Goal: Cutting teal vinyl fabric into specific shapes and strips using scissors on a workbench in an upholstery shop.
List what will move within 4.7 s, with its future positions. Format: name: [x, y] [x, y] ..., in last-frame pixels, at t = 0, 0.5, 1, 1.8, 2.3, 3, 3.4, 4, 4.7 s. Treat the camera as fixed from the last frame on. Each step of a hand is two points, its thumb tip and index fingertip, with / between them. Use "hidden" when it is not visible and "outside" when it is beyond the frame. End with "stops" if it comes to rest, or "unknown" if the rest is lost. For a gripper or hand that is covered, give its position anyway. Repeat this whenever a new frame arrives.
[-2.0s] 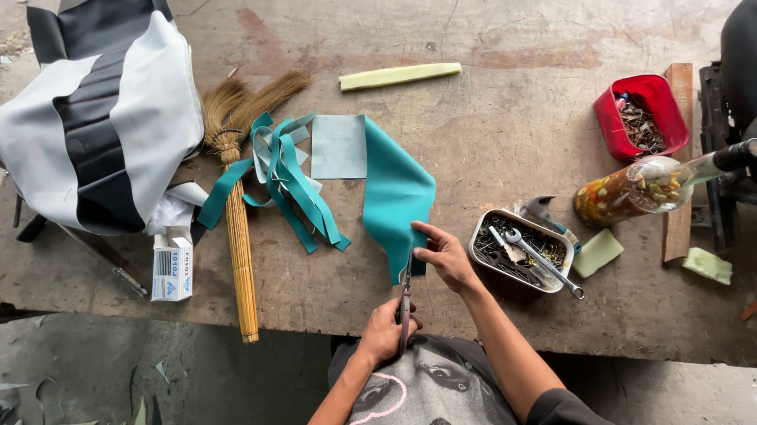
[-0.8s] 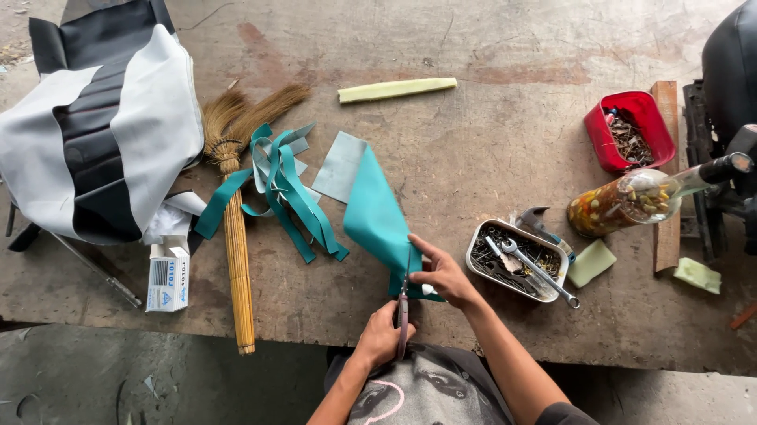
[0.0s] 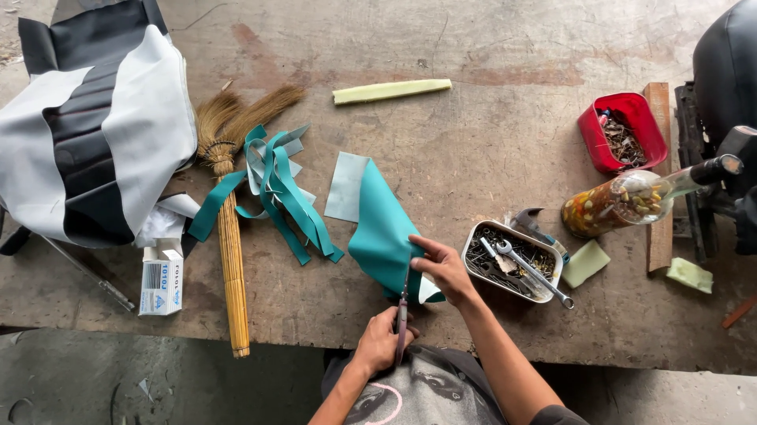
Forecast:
scissors: [402, 311] [405, 306] [404, 305] [405, 306] [407, 304] [405, 306] [406, 308] [403, 311] [419, 304]
teal vinyl sheet: [381, 234] [388, 237] [388, 242] [390, 253] [391, 255] [389, 259] [393, 259] [385, 259] [399, 265]
right hand: [412, 264]/[410, 237] [413, 270]/[412, 234] [408, 276]/[409, 234] [412, 268]/[414, 228] [414, 266]/[414, 232] [411, 276]/[416, 228] [418, 265]/[421, 226] [411, 289]/[417, 236] [432, 279]/[439, 233]

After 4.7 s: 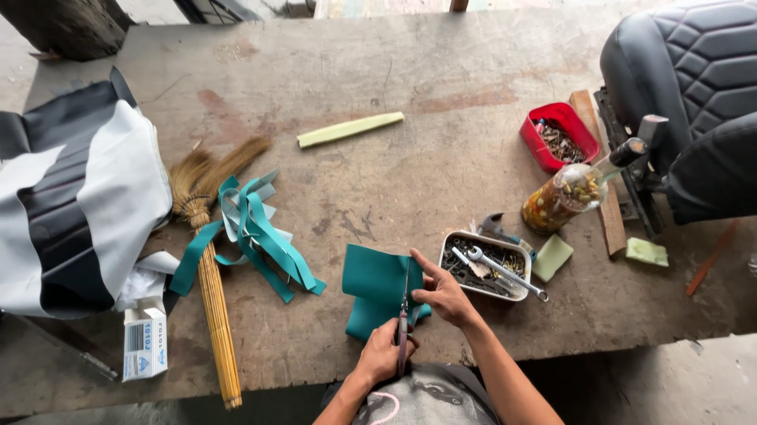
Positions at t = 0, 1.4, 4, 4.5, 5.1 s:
scissors: [403, 319] [402, 291] [414, 319] [429, 310] [431, 317]
teal vinyl sheet: [378, 284] [424, 272] [435, 258] [441, 249] [436, 256]
left hand: [411, 343]/[408, 340] [421, 313]/[416, 298] [418, 346]/[421, 324] [432, 332]/[434, 312] [433, 340]/[434, 331]
right hand: [411, 293]/[411, 249] [449, 230]/[453, 228] [447, 236]/[455, 218] [455, 256]/[457, 221] [456, 264]/[460, 229]

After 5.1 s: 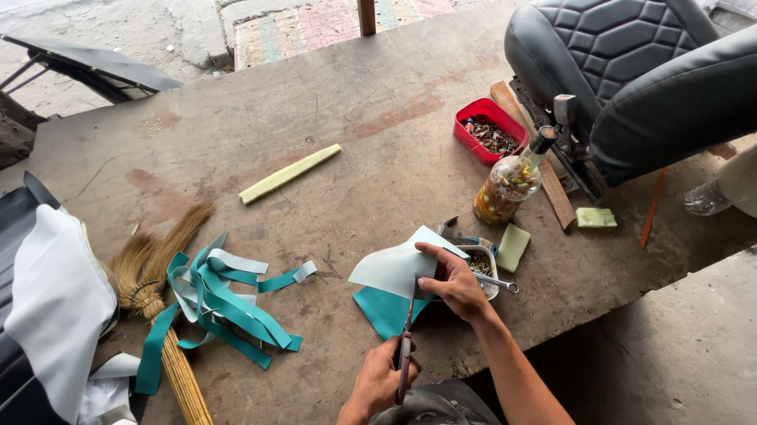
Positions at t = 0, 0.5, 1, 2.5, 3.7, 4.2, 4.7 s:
teal vinyl sheet: [396, 280] [392, 287] [391, 287] [385, 295] [381, 305] stops
right hand: [417, 283]/[413, 247] [414, 291]/[410, 256] [415, 292]/[414, 254] [415, 310]/[408, 261] [408, 315]/[401, 266] [402, 313]/[399, 262] [403, 310]/[397, 266]

